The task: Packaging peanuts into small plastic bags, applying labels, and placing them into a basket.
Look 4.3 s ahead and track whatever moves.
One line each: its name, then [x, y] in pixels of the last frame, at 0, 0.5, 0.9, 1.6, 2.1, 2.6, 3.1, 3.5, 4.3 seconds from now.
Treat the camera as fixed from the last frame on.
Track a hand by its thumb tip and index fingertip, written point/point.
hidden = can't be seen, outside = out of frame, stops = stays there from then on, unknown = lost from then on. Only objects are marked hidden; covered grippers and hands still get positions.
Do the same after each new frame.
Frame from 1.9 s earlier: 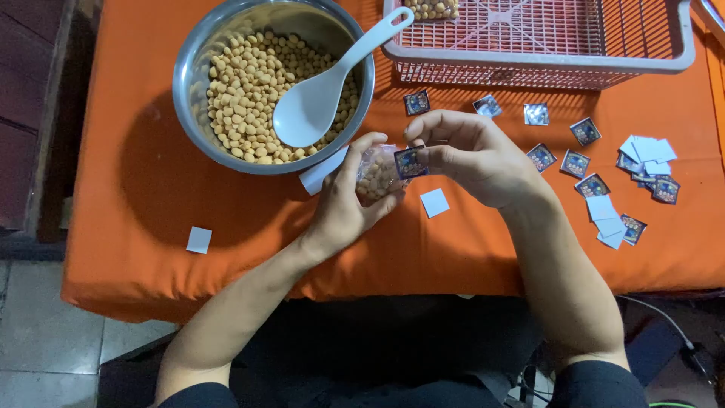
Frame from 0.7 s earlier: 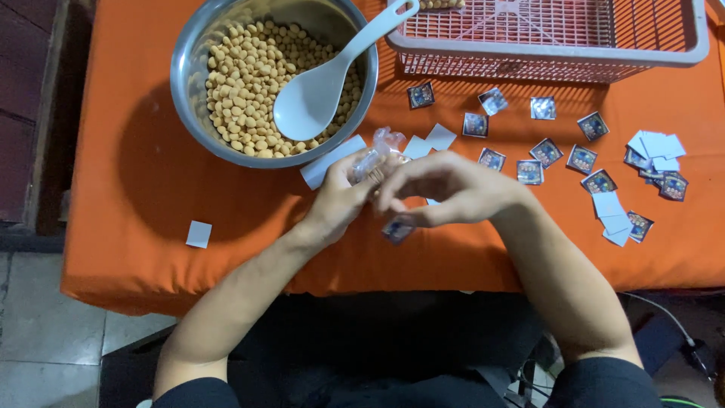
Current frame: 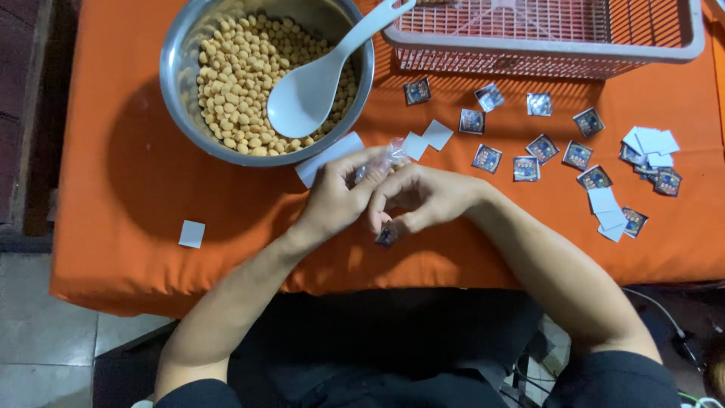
small clear bag of peanuts: [385, 165] [379, 180] [381, 189] [383, 173] [381, 173] [377, 174] [375, 172] [381, 171] [392, 170]
dark square label sticker: [386, 236] [410, 189] [384, 198] [392, 164] [389, 173] [387, 179] [383, 180] [389, 180] [387, 174]
left hand: [398, 161]/[401, 145] [379, 150]/[386, 140] [375, 156]/[387, 142] [385, 191]/[372, 109] [370, 169]/[368, 117] [361, 159]/[368, 120] [361, 160]/[368, 122] [362, 159]/[369, 121] [403, 189]/[398, 143]
right hand: [389, 234]/[373, 234] [414, 181]/[407, 173] [384, 185]/[375, 180] [395, 154]/[377, 116] [395, 169]/[381, 130] [390, 176]/[376, 133] [391, 175]/[380, 128] [389, 164]/[397, 118] [392, 161]/[393, 144]

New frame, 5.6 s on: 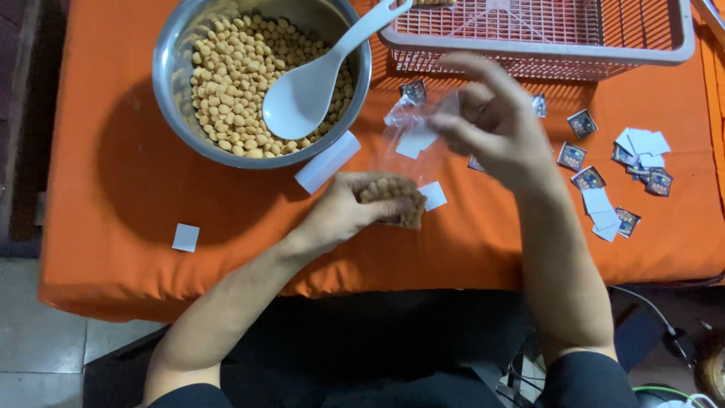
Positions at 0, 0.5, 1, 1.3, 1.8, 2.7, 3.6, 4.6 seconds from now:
small clear bag of peanuts: [397, 193] [391, 176] [396, 182] [402, 198] [395, 178] [409, 151] [391, 192] [399, 191]
dark square label sticker: [392, 215] [397, 200] [396, 198] [405, 217] hidden hidden [390, 203] [390, 201]
left hand: [408, 203]/[416, 189] [402, 182]/[408, 153] [404, 187]/[407, 153] [414, 216]/[421, 175] [399, 192]/[401, 148] [408, 190]/[373, 138] [374, 189]/[380, 149] [373, 219]/[380, 148]
right hand: [435, 119]/[437, 64] [406, 193]/[396, 104] [450, 195]/[419, 115] [403, 203]/[374, 119] [397, 213]/[377, 148] [407, 171]/[406, 154] [389, 191]/[377, 183] [400, 195]/[390, 155]

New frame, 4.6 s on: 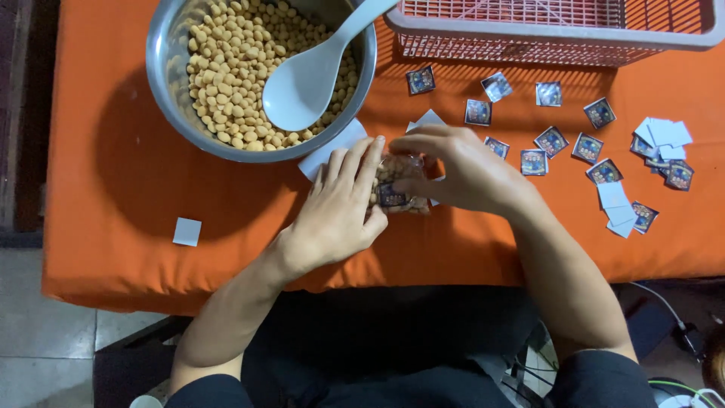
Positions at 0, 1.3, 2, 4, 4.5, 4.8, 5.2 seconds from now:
small clear bag of peanuts: [401, 185] outside outside outside stops
dark square label sticker: [392, 195] hidden hidden outside stops
empty clear plastic bag: hidden hidden hidden [337, 148] [378, 133] [389, 153] [391, 136]
left hand: [374, 213]/[381, 139] [386, 197]/[379, 125] [392, 195]/[402, 163] [378, 333]/[372, 322] [396, 158]/[367, 81] [405, 153]/[387, 112] [397, 160]/[392, 126]
right hand: [402, 189]/[392, 146] outside outside [360, 131]/[363, 129] [403, 103]/[390, 141] [395, 97]/[397, 93] [407, 98]/[405, 90]

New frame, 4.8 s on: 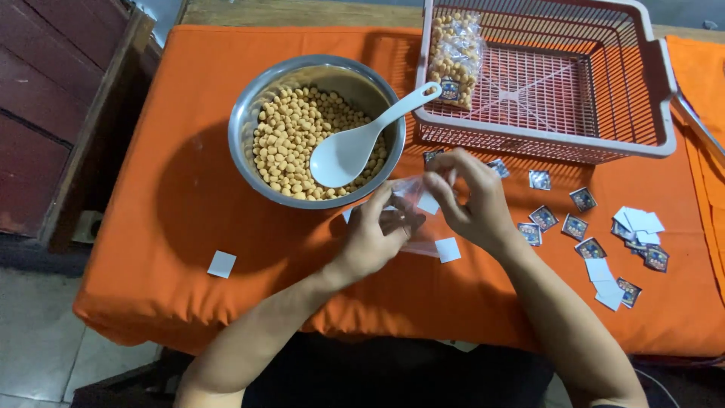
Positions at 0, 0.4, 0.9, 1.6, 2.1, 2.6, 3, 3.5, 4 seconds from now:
empty clear plastic bag: [415, 215] [415, 203] [440, 210] [419, 196] [434, 192] [419, 201] [418, 199] [416, 181] [413, 177]
left hand: [426, 217]/[413, 184] [418, 222]/[416, 195] [421, 210]/[420, 205] [416, 196]/[413, 188] [418, 202]/[412, 199] [407, 205]/[407, 187] [411, 201]/[420, 207] [409, 197]/[415, 203] [411, 204]/[406, 195]
right hand: [425, 175]/[426, 171] [431, 176]/[430, 169] [501, 121]/[518, 104] [411, 211]/[422, 210] [447, 169]/[441, 170] [409, 228]/[402, 190] [432, 184]/[423, 162] [430, 179]/[433, 132] [428, 193]/[420, 151]

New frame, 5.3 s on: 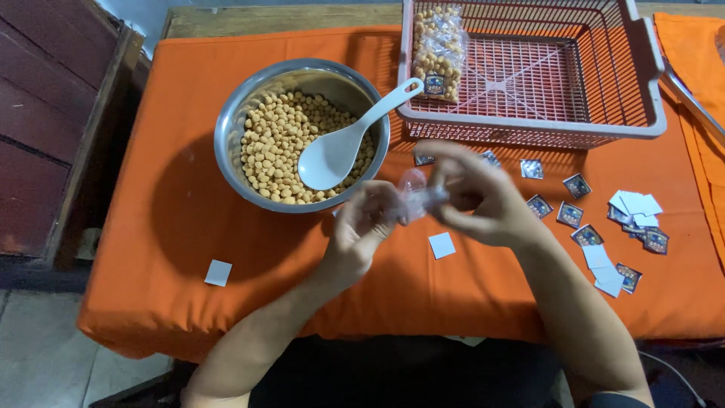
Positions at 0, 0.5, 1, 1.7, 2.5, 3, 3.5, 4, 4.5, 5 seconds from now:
empty clear plastic bag: [412, 197] [398, 208] [394, 203] [392, 207] [388, 192] [387, 195] [388, 195] [386, 203] [392, 215] [392, 215]
left hand: [400, 213]/[398, 202] [398, 210]/[388, 205] [381, 204]/[368, 215] [380, 207]/[375, 213] [364, 197]/[371, 214] [367, 203]/[379, 212] [365, 206]/[366, 179] [374, 210]/[372, 187] [368, 216]/[377, 213] [371, 208]/[369, 237]
right hand: [428, 204]/[415, 148] [406, 214]/[390, 180] [411, 194]/[415, 165] [417, 201]/[423, 209] [422, 192]/[417, 199] [420, 195]/[409, 200] [412, 196]/[416, 194] [403, 197]/[417, 209] [403, 201]/[420, 201] [423, 211]/[423, 238]

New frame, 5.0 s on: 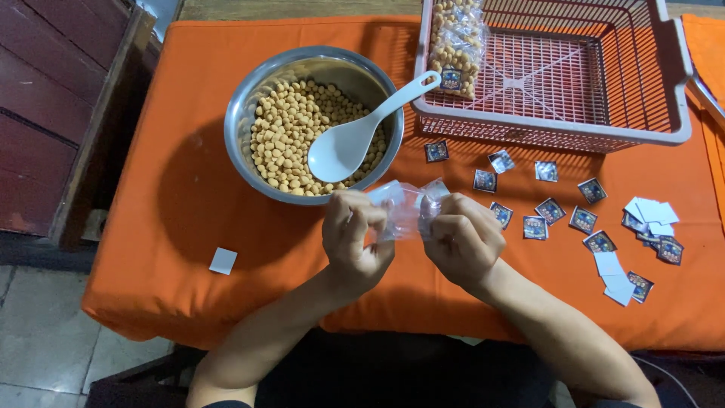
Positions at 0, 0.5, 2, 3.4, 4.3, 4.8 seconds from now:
empty clear plastic bag: [406, 211] [397, 204] [425, 178] [421, 213] [422, 212] [422, 198]
left hand: [384, 202]/[381, 232] [368, 200]/[381, 201] [433, 222]/[400, 189] [391, 197]/[385, 179] [389, 193]/[387, 182] [423, 225]/[392, 190]
right hand: [438, 208]/[436, 237] [432, 196]/[430, 207] [462, 165]/[461, 189] [434, 188]/[452, 207] [436, 189]/[451, 211] [444, 176]/[456, 198]

